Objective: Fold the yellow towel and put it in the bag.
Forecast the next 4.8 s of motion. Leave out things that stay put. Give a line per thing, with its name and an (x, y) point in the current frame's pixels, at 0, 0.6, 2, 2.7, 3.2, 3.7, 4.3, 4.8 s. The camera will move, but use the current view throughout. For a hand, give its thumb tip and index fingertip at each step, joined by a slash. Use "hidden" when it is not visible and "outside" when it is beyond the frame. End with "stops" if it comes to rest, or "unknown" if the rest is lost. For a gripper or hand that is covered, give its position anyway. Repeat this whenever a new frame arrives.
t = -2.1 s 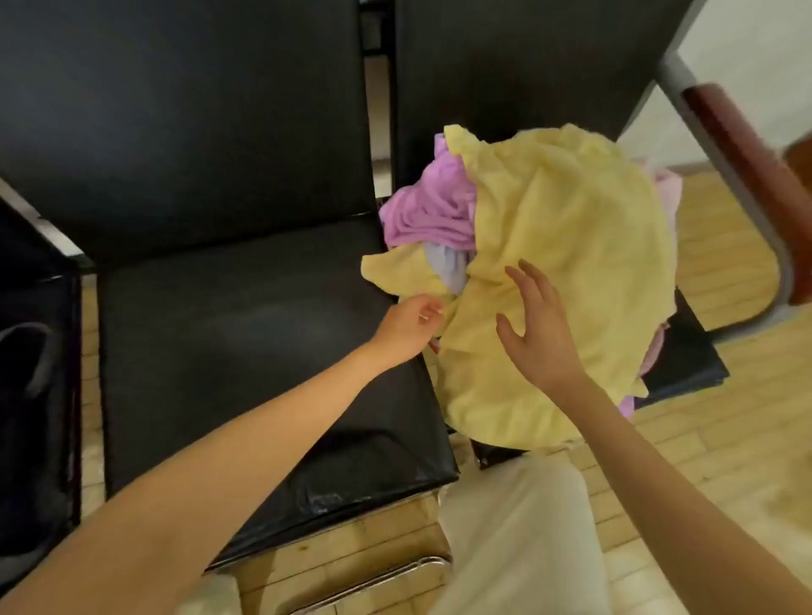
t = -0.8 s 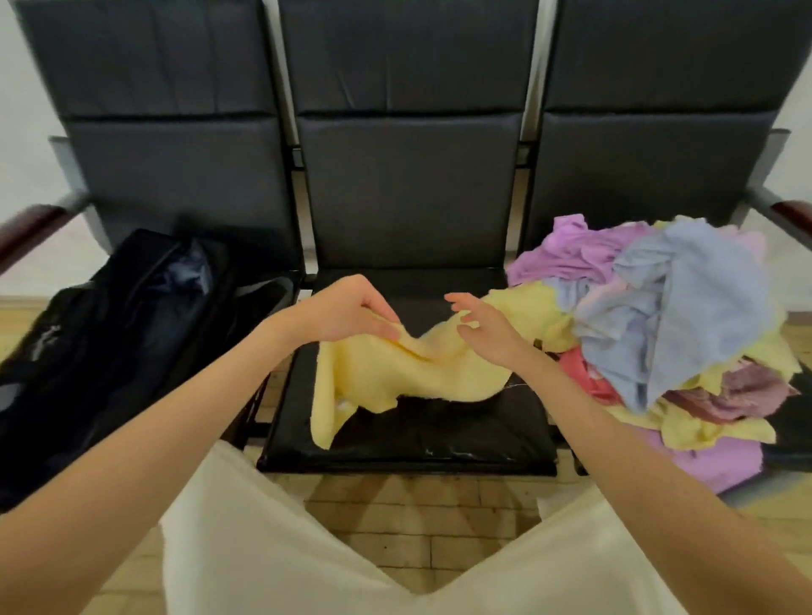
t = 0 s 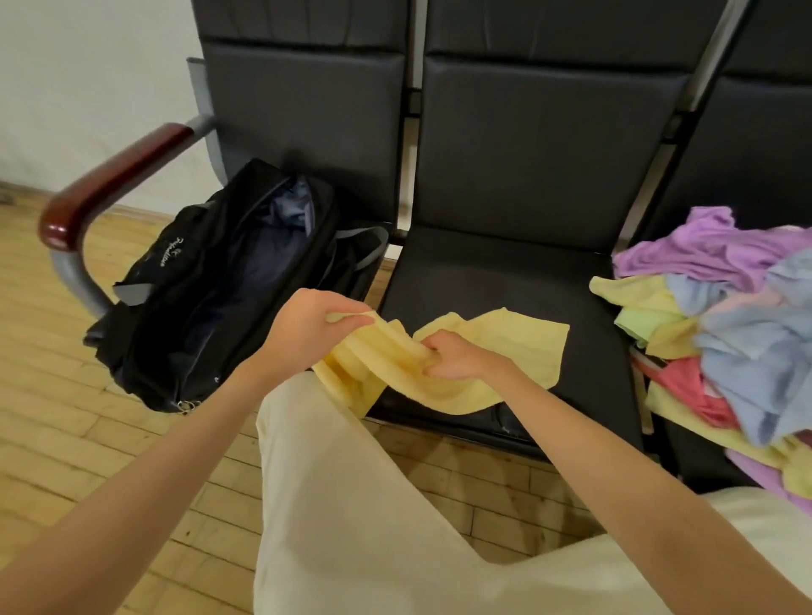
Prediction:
yellow towel: (438, 359) (457, 361) (487, 340) (530, 338) (479, 327) (444, 336) (436, 344) (481, 353)
left hand: (369, 317)/(371, 304) (416, 302)/(414, 299) (435, 278)/(420, 299) (441, 211)/(451, 215) (395, 280)/(400, 283) (369, 312)/(373, 313) (340, 340)/(338, 339) (375, 321)/(374, 319)
right hand: (425, 367)/(415, 364) (549, 382)/(539, 367) (563, 310)/(564, 305) (587, 363)/(605, 368) (555, 312)/(559, 301) (443, 385)/(448, 384) (491, 379)/(494, 385) (575, 328)/(571, 325)

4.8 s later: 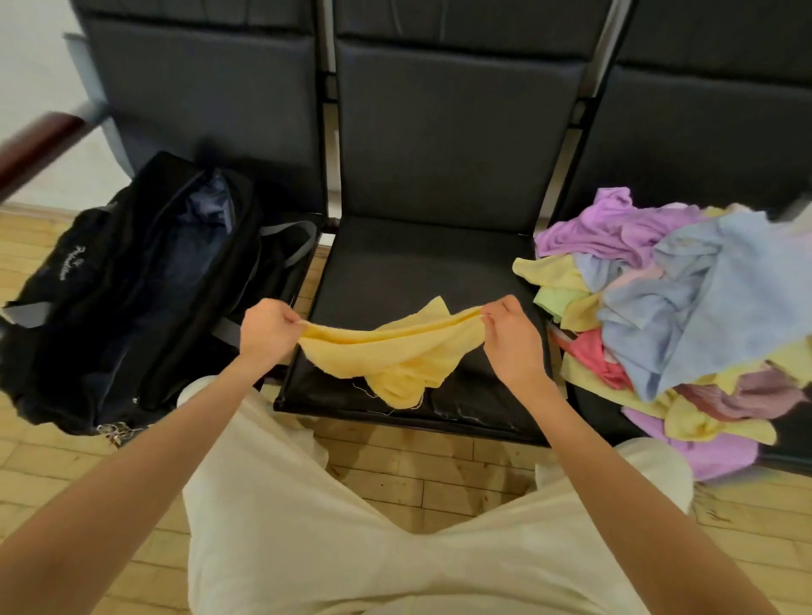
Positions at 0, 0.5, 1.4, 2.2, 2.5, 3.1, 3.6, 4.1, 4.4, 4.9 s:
yellow towel: (396, 351) (389, 328) (365, 354) (367, 341) (363, 338) (371, 349) (388, 340) (426, 295) (437, 285) (449, 193)
left hand: (301, 323)/(299, 321) (318, 239)/(324, 239) (409, 336)/(416, 331) (430, 331)/(422, 317) (431, 333)/(415, 318) (302, 403)/(287, 373) (280, 339)/(286, 340) (278, 178)/(281, 170) (297, 129)/(310, 125) (333, 76)/(337, 82)
right hand: (487, 317)/(486, 313) (494, 306)/(485, 311) (458, 355)/(455, 346) (442, 344)/(447, 318) (437, 339)/(434, 333) (445, 333)/(444, 329) (485, 303)/(485, 300) (605, 222)/(602, 219) (628, 207)/(614, 211) (596, 145)/(600, 141)

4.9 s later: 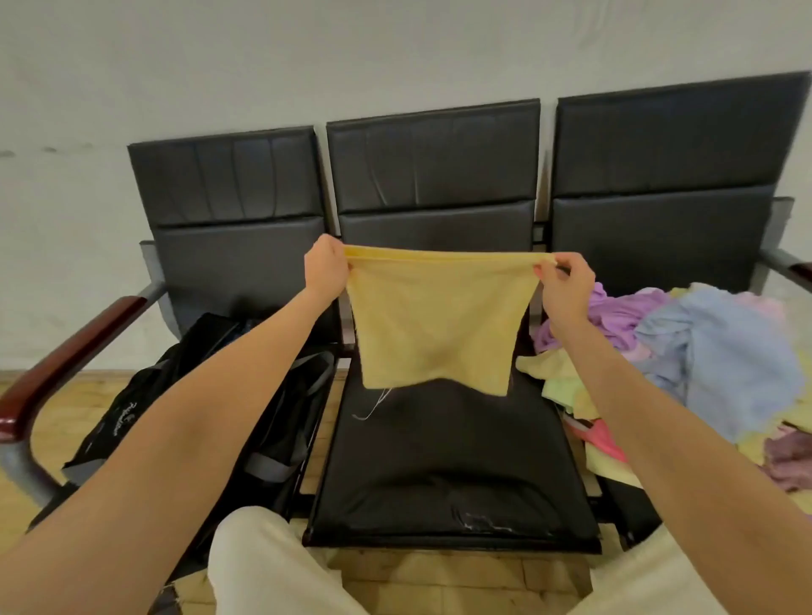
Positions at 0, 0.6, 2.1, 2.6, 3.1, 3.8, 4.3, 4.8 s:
yellow towel: (438, 317) (434, 417) (432, 442) (421, 450) (400, 454) (413, 449) (426, 452) (441, 460)
left hand: (338, 250)/(341, 253) (348, 440)/(359, 449) (492, 501)/(488, 502) (412, 503)/(404, 503) (355, 501)/(347, 503) (373, 524)/(378, 500) (404, 532)/(403, 508) (406, 450)/(410, 465)
right hand: (543, 266)/(546, 262) (512, 460)/(516, 457) (522, 411)/(539, 406) (457, 379)/(462, 385) (400, 386)/(404, 391) (444, 566)/(415, 526) (472, 497)/(465, 499) (482, 441)/(480, 446)

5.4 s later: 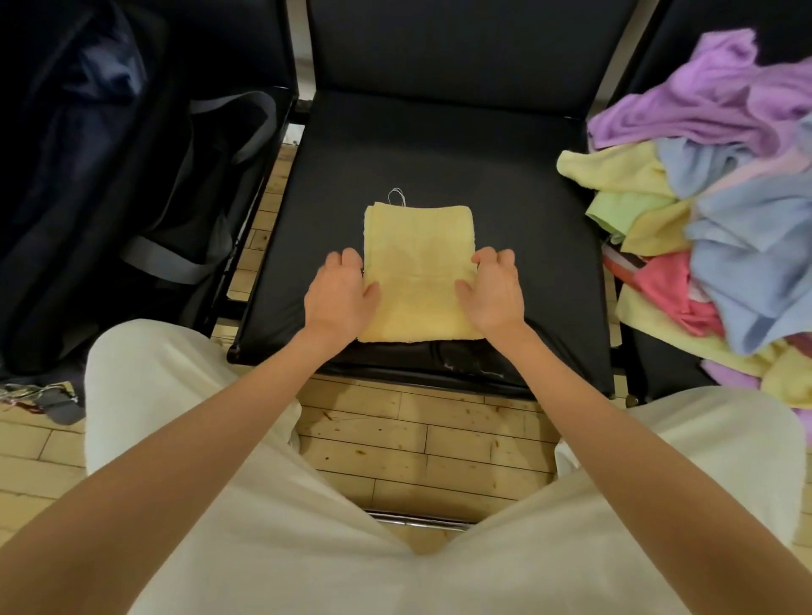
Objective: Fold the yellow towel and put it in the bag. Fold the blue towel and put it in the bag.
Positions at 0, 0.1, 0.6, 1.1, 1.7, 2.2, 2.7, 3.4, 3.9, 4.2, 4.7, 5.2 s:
yellow towel: (419, 273) (419, 273) (421, 268) (438, 270) (429, 286) (319, 218) (47, 71) (109, 138) (104, 142) (79, 137) stops
light blue towel: (759, 247) (759, 247) (759, 247) (759, 247) (759, 247) (759, 247) (759, 247) (759, 247) (759, 247) (759, 247) (759, 247) outside
left hand: (372, 279)/(358, 269) (382, 292)/(377, 269) (380, 321)/(388, 306) (396, 237)/(381, 226) (401, 287)/(374, 280) (254, 207)/(235, 197) outside (35, 129)/(34, 117) (65, 99)/(51, 86) (238, 84)/(227, 69) (626, 223)/(620, 197) (798, 198)/(782, 184)
right hand: (463, 279)/(475, 258) (455, 291)/(458, 258) (463, 317)/(459, 318) (479, 242)/(483, 248) (459, 282)/(483, 280) (341, 196)/(374, 191) (68, 67)/(73, 10) (128, 113)/(119, 86) (162, 90)/(151, 46) (379, 139)/(389, 92) outside outside

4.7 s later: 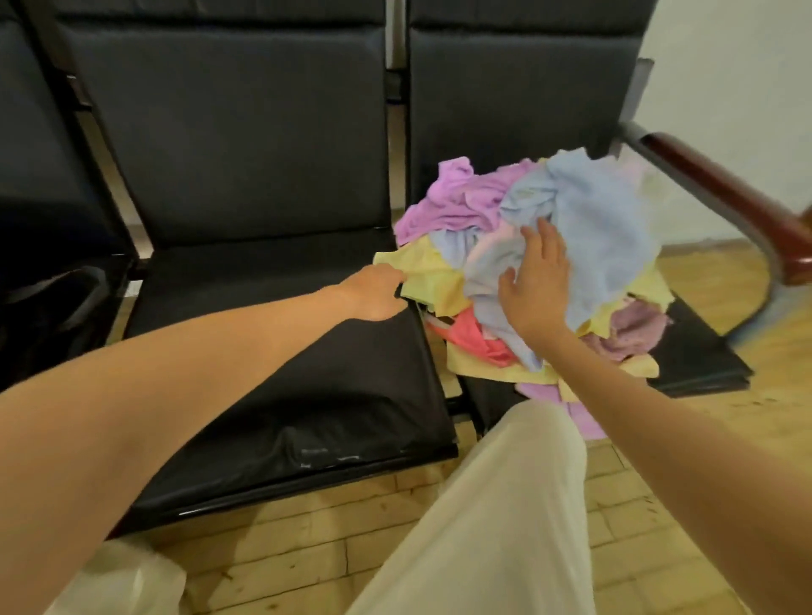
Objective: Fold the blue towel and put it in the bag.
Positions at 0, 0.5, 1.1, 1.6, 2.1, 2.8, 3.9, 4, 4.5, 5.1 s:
light blue towel: (574, 241) (573, 245) (535, 291) (403, 395) (227, 404) (237, 457) (198, 415) (203, 415) (156, 438) (93, 448)
left hand: (407, 300)/(403, 281) (505, 256)/(500, 248) (483, 274)/(485, 277) (350, 360)/(359, 361) (174, 292)/(173, 309) (231, 436)/(237, 421) (19, 226)/(35, 254) (59, 266)/(88, 281) outside outside/(8, 388)
right hand: (513, 269)/(528, 229) (558, 293)/(566, 276) (487, 341)/(510, 349) (358, 344)/(370, 353) (329, 346)/(321, 335) (300, 326)/(294, 325) (351, 360)/(364, 382) (357, 367)/(368, 386) (290, 376)/(290, 379) (104, 443)/(92, 455)

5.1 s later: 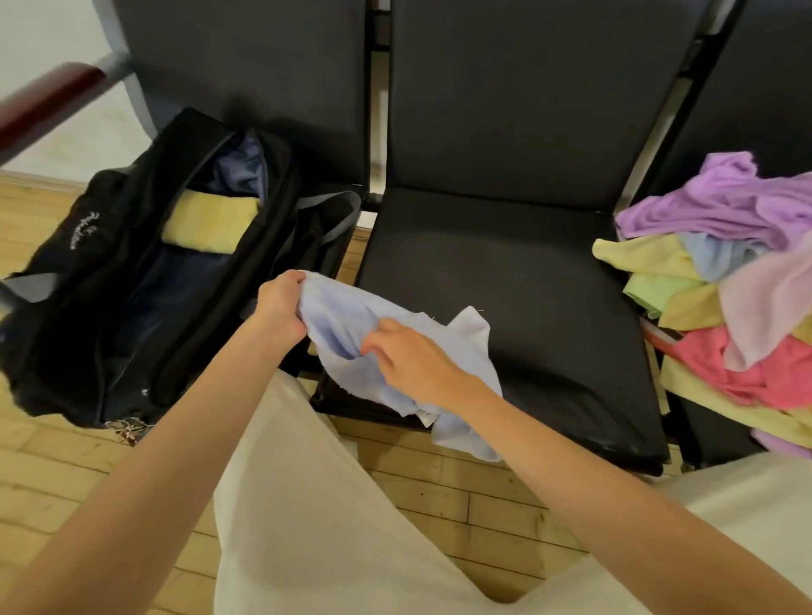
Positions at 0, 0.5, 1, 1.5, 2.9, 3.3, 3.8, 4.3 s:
light blue towel: (393, 349) (383, 342) (469, 304) (461, 366) (511, 294) (478, 319) (467, 313) (535, 201)
left hand: (306, 277)/(314, 278) (294, 262)/(303, 261) (333, 228)/(336, 235) (330, 335)/(329, 337) (363, 54)/(387, 41) (360, 108)/(378, 103) (293, 194)/(302, 191) outside
right hand: (378, 345)/(363, 350) (372, 371)/(387, 378) (546, 247)/(552, 248) (557, 371)/(564, 373) (619, 296)/(656, 313) (568, 344)/(621, 364) (616, 282)/(598, 281) (810, 93)/(792, 93)

